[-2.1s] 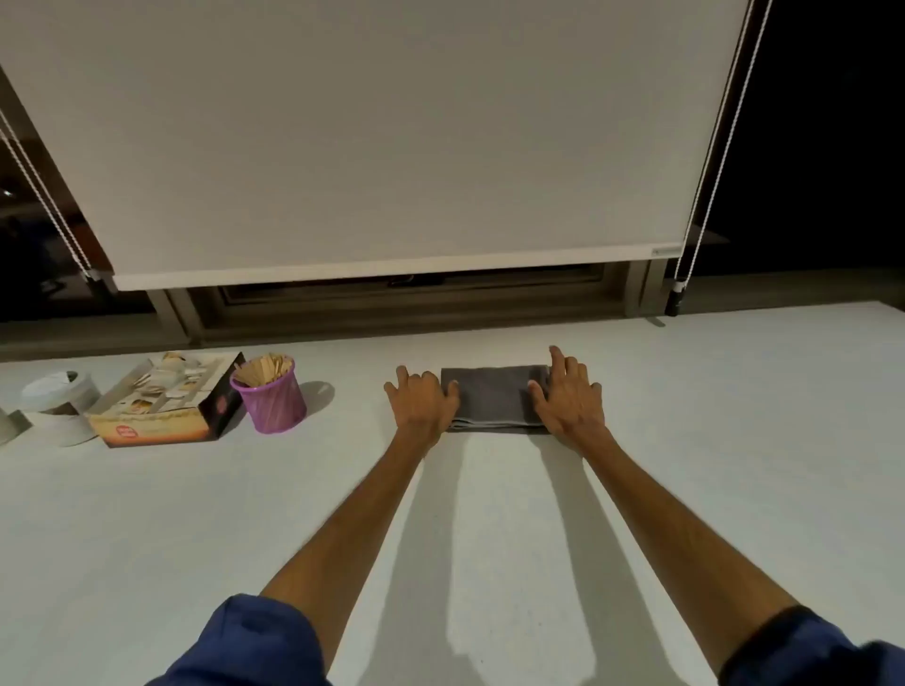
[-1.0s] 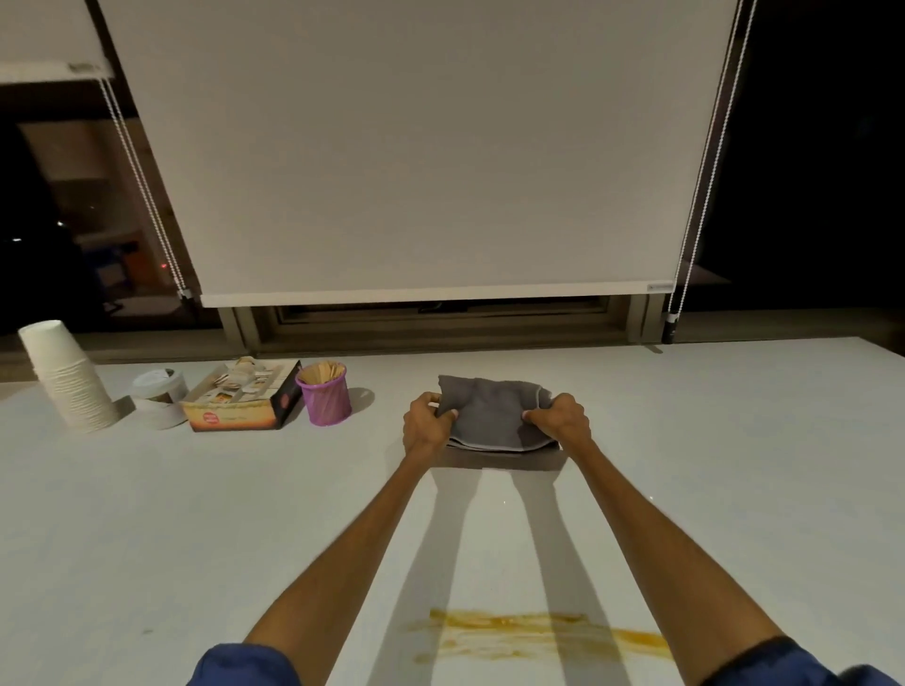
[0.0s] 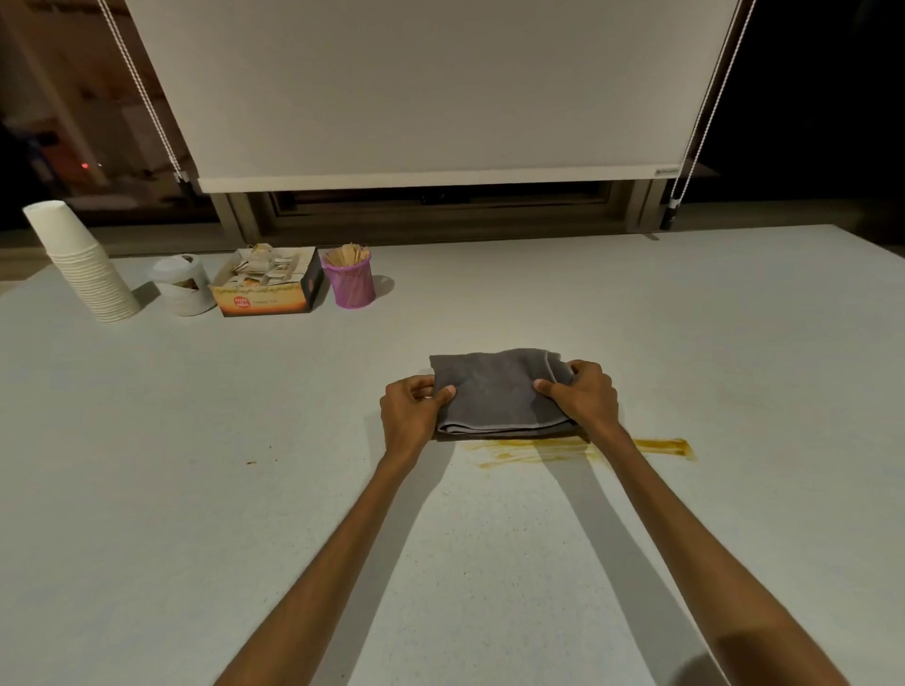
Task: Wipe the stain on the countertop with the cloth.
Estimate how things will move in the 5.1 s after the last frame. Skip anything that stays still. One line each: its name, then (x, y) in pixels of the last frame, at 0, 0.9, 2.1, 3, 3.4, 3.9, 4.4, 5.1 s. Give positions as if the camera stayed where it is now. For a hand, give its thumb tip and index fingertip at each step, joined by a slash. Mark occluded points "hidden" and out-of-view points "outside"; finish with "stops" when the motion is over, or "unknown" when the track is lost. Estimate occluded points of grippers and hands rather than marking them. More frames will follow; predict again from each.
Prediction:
folded gray cloth: (501, 392) (509, 423) (553, 442) (610, 452) (636, 461) (629, 464) (606, 464) (613, 446)
left hand: (453, 388)/(439, 384) (412, 422)/(399, 394) (437, 435)/(429, 403) (490, 425)/(481, 393) (503, 429)/(490, 398) (467, 430)/(447, 401) (455, 434)/(438, 404) (435, 448)/(423, 413)
right hand: (535, 381)/(560, 383) (466, 415)/(476, 380) (506, 431)/(523, 389) (560, 454)/(573, 408) (589, 460)/(599, 416) (577, 470)/(588, 420) (556, 477)/(563, 426) (571, 444)/(578, 403)

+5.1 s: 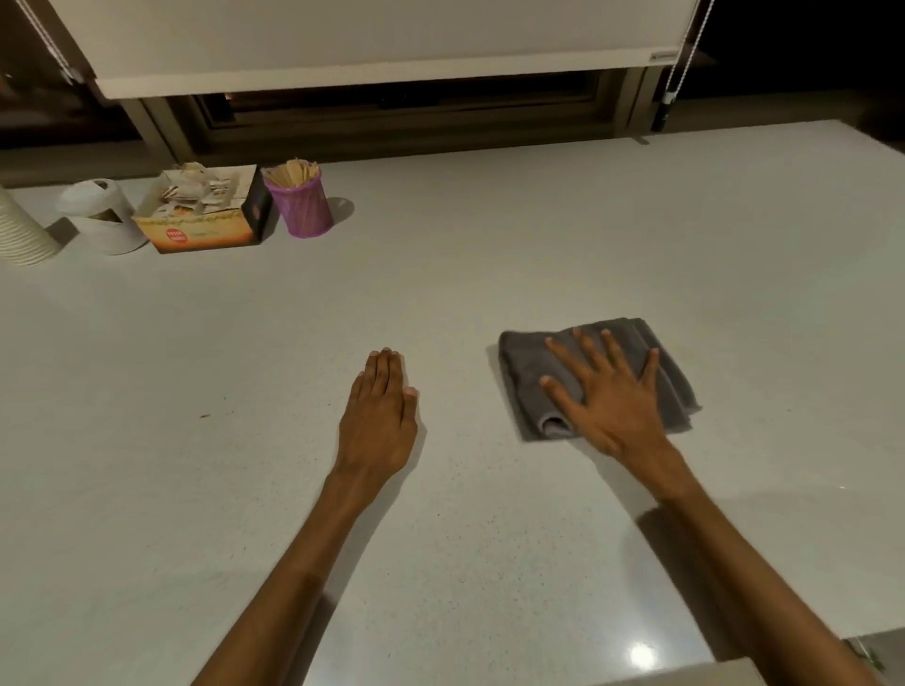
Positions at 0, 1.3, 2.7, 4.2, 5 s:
folded gray cloth: (594, 378) (641, 360) (584, 403) (512, 388) (535, 361)
left hand: (405, 390)/(390, 353) (454, 361)/(436, 329) (425, 385)/(411, 346) (397, 381)/(382, 346) (400, 376)/(384, 342)
right hand: (550, 378)/(558, 334) (577, 353)/(601, 316) (517, 414)/(510, 371) (452, 398)/(449, 362) (461, 368)/(476, 335)

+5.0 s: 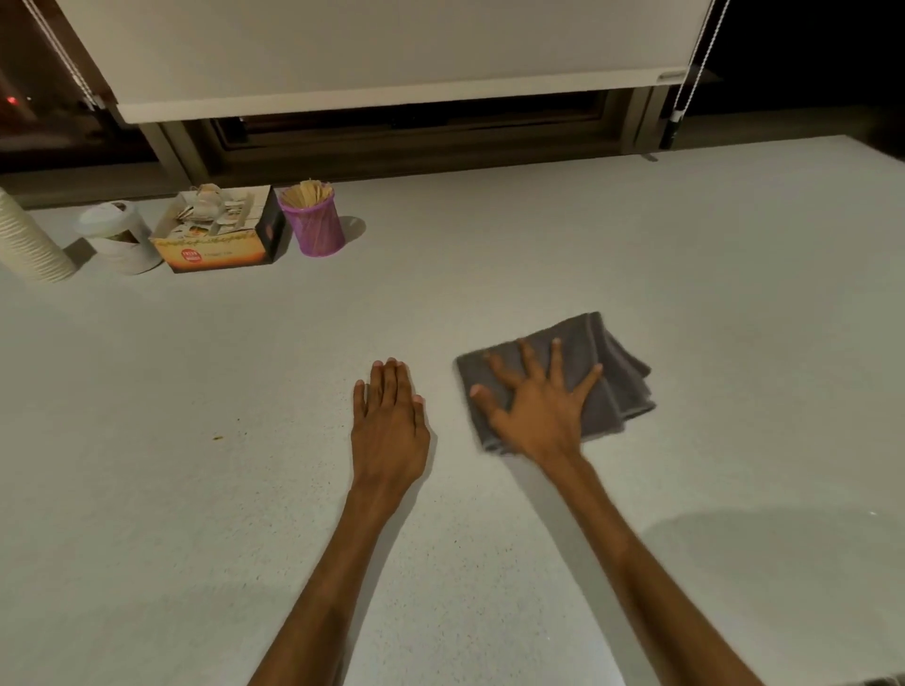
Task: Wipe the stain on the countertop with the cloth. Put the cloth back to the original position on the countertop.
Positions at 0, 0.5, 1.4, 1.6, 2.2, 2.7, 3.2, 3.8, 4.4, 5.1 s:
folded gray cloth: (549, 382) (572, 368) (558, 395) (528, 373) (536, 377) (518, 386) (602, 383) (506, 397) (513, 389) (515, 305)
left hand: (413, 398)/(396, 363) (413, 399)/(398, 364) (414, 399)/(398, 365) (413, 399)/(395, 365) (411, 399)/(395, 366) (408, 398)/(390, 366) (410, 397)/(393, 367) (430, 385)/(411, 380) (459, 356)/(440, 341) (449, 255)/(455, 274)
right hand: (475, 389)/(488, 355) (502, 363)/(524, 330) (490, 399)/(504, 361) (458, 357)/(476, 324) (480, 383)/(500, 333) (461, 395)/(481, 343) (537, 379)/(568, 338) (527, 364)/(583, 331) (538, 347)/(573, 361) (583, 245)/(577, 279)

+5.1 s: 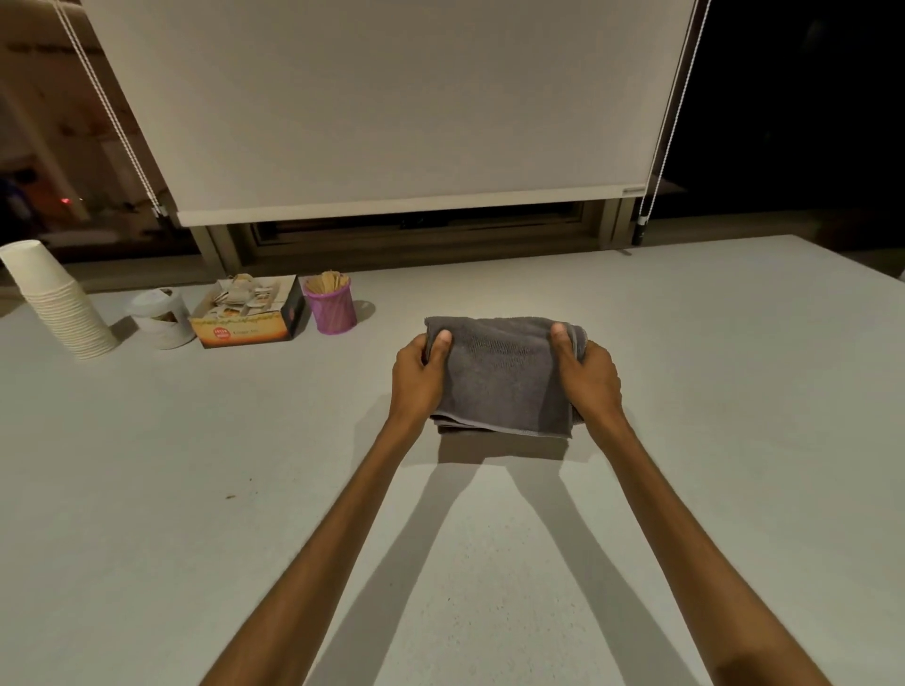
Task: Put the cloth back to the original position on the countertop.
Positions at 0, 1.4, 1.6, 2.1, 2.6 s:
folded gray cloth: (503, 375) (492, 309) stops
left hand: (446, 332)/(451, 349) (465, 303)/(452, 301) (462, 302)/(445, 304) (462, 305)/(453, 302) (455, 286)/(444, 280)
right hand: (558, 325)/(557, 353) (520, 292)/(535, 300) (520, 295)/(541, 287) (520, 294)/(520, 295) (522, 285)/(518, 289)

